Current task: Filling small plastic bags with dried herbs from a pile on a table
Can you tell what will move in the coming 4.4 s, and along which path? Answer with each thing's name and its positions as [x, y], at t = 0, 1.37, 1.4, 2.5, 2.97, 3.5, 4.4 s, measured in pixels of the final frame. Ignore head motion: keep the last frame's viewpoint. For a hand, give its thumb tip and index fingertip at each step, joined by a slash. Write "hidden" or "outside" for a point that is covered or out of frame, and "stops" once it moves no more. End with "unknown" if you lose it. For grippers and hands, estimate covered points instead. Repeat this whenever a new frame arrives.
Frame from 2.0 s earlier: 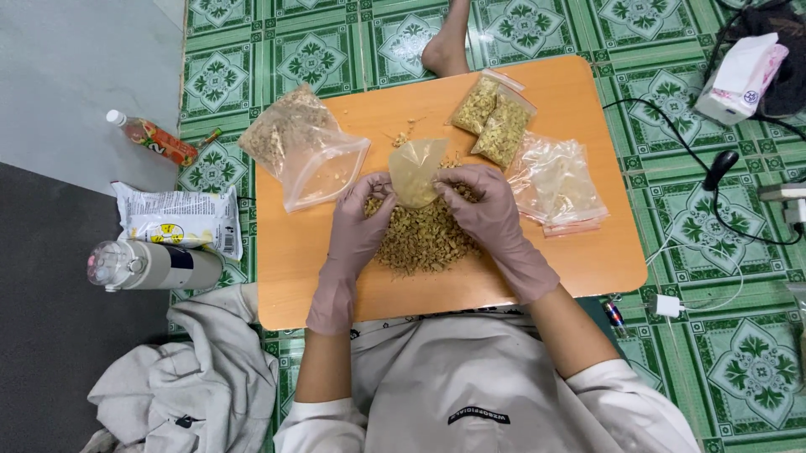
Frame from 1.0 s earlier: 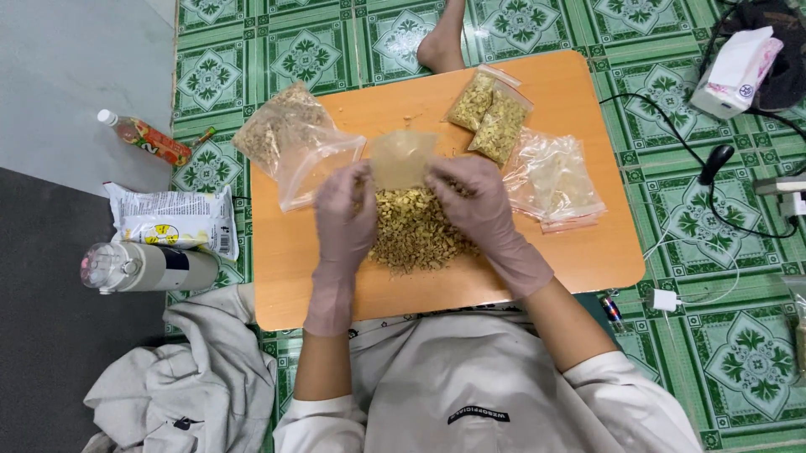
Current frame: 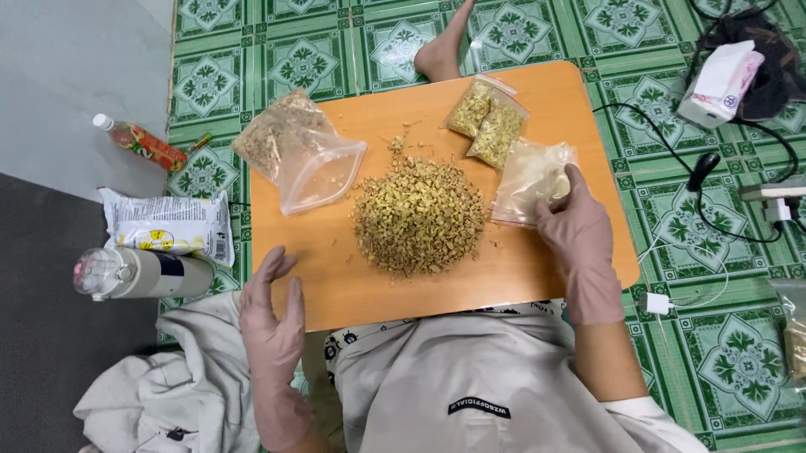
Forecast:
small clear zip bag, emptied: [529, 182] [554, 181] stops
small zip bag of dried herbs: [497, 131] [497, 131] [497, 131] [492, 130] [500, 125] [494, 259] [483, 283]
left hand: [300, 285]/[281, 250] [311, 292]/[301, 259] [312, 292]/[302, 259] [332, 294]/[326, 261] [391, 297]/[362, 250] [457, 291]/[402, 230] [525, 332]/[488, 244]
right hand: [543, 203]/[570, 169] [551, 154]/[578, 103] [541, 159]/[563, 106] [524, 105]/[515, 107] [527, 110]/[525, 112] [514, 262]/[518, 247] [499, 288]/[500, 289]

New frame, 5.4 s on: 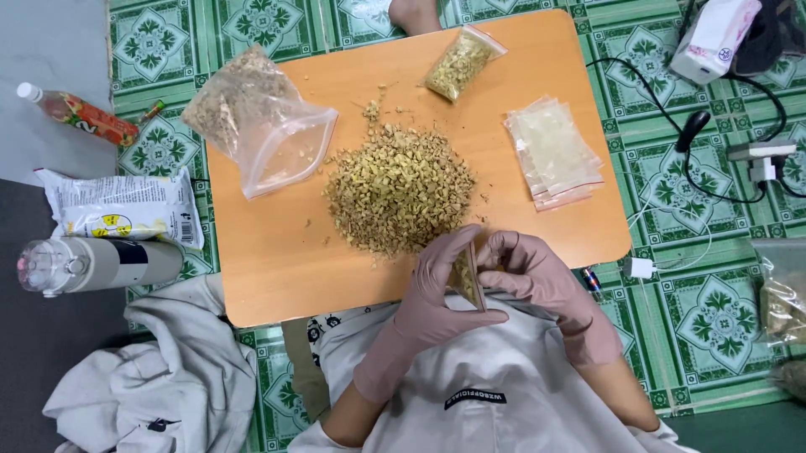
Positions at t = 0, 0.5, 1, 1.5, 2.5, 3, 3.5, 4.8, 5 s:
left hand: [501, 322]/[471, 225] [502, 323]/[478, 230] [487, 354]/[473, 233] [485, 287]/[460, 278] [466, 279]/[457, 287] [463, 274]/[456, 282] [466, 292]/[461, 294] [464, 260]/[448, 288] [470, 261]/[447, 283]
right hand: [480, 281]/[482, 266] [485, 276]/[484, 265] [480, 279]/[482, 264] [474, 268]/[474, 264] [477, 268]/[473, 266] [470, 271]/[472, 269] [459, 299]/[489, 291] [468, 277]/[488, 301] [493, 265]/[518, 293]

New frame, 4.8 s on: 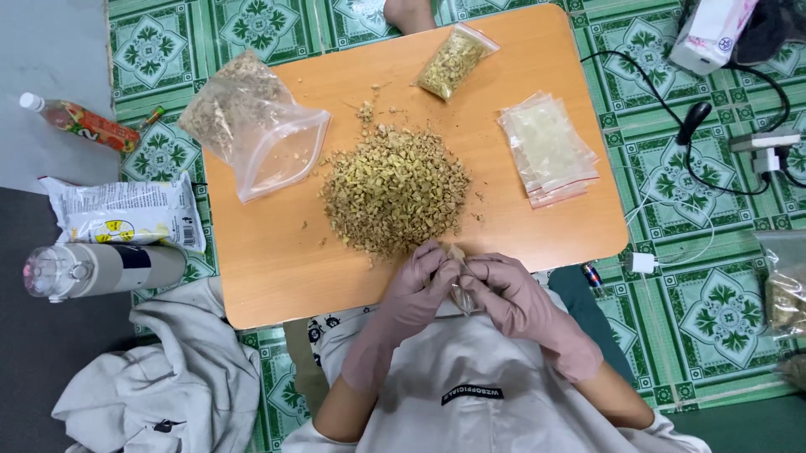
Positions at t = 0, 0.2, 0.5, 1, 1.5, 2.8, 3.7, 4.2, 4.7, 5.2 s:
small zip bag of dried herbs: [458, 277] [475, 270] [479, 271] [423, 240] [313, 224] [372, 182] [398, 175] [402, 174] [381, 143] [370, 148]
left hand: [460, 259]/[445, 287] [466, 260]/[442, 283] [467, 267]/[440, 282] [449, 267]/[430, 216] [346, 245]/[316, 197] [354, 176]/[348, 168] [369, 147]/[352, 130] [370, 135]/[361, 105] [341, 99]/[351, 60] [348, 145]/[324, 108]
right hand: [465, 276]/[485, 300] [490, 264]/[515, 292] [507, 270]/[521, 286] [443, 225]/[461, 255] [367, 250]/[359, 188] [423, 168]/[390, 145] [370, 186]/[390, 153] [377, 202]/[384, 121] [386, 165]/[373, 131] [372, 155]/[369, 85]

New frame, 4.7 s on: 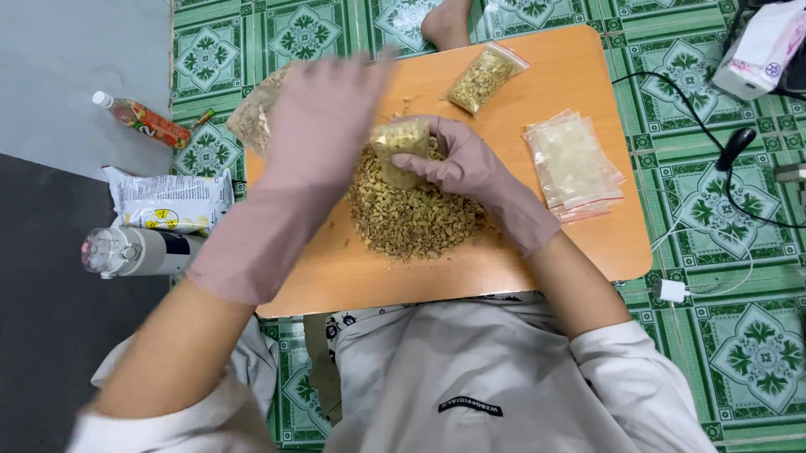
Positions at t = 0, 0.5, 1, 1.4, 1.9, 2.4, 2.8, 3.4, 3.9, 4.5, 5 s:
left hand: [368, 112]/[377, 76] [372, 152]/[352, 119] [365, 151]/[359, 140] [363, 157]/[353, 133] [369, 162]/[362, 158] [371, 161]/[368, 158] [363, 165]/[360, 164] [367, 162]/[366, 157] [375, 163]/[377, 151] [378, 170]/[378, 166] [371, 171]/[375, 170]
right hand: [405, 171]/[395, 140] [392, 161]/[391, 97] [406, 134]/[413, 129] [445, 157]/[416, 125] [423, 151]/[426, 143] [432, 159]/[421, 145] [416, 154]/[411, 144] [427, 150]/[418, 150] [423, 154]/[419, 145] [424, 162]/[427, 157] [419, 162]/[422, 161]

